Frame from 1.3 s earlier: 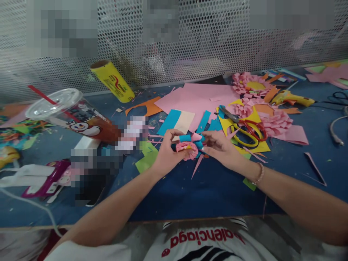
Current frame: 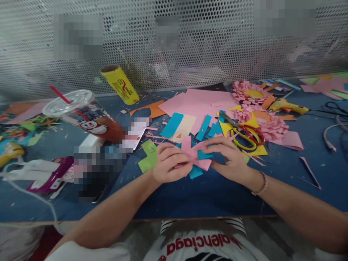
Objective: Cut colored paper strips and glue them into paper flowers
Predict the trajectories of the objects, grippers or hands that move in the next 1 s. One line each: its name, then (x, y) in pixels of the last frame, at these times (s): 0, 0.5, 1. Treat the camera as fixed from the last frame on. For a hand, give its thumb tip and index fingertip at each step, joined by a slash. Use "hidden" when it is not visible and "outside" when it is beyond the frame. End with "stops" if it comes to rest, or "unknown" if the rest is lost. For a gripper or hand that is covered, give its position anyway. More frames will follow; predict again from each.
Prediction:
left hand: (190, 161)/(190, 168) (192, 165)/(190, 173) (190, 167)/(192, 175)
right hand: (210, 158)/(203, 155) (212, 162)/(203, 165) (211, 162)/(201, 166)

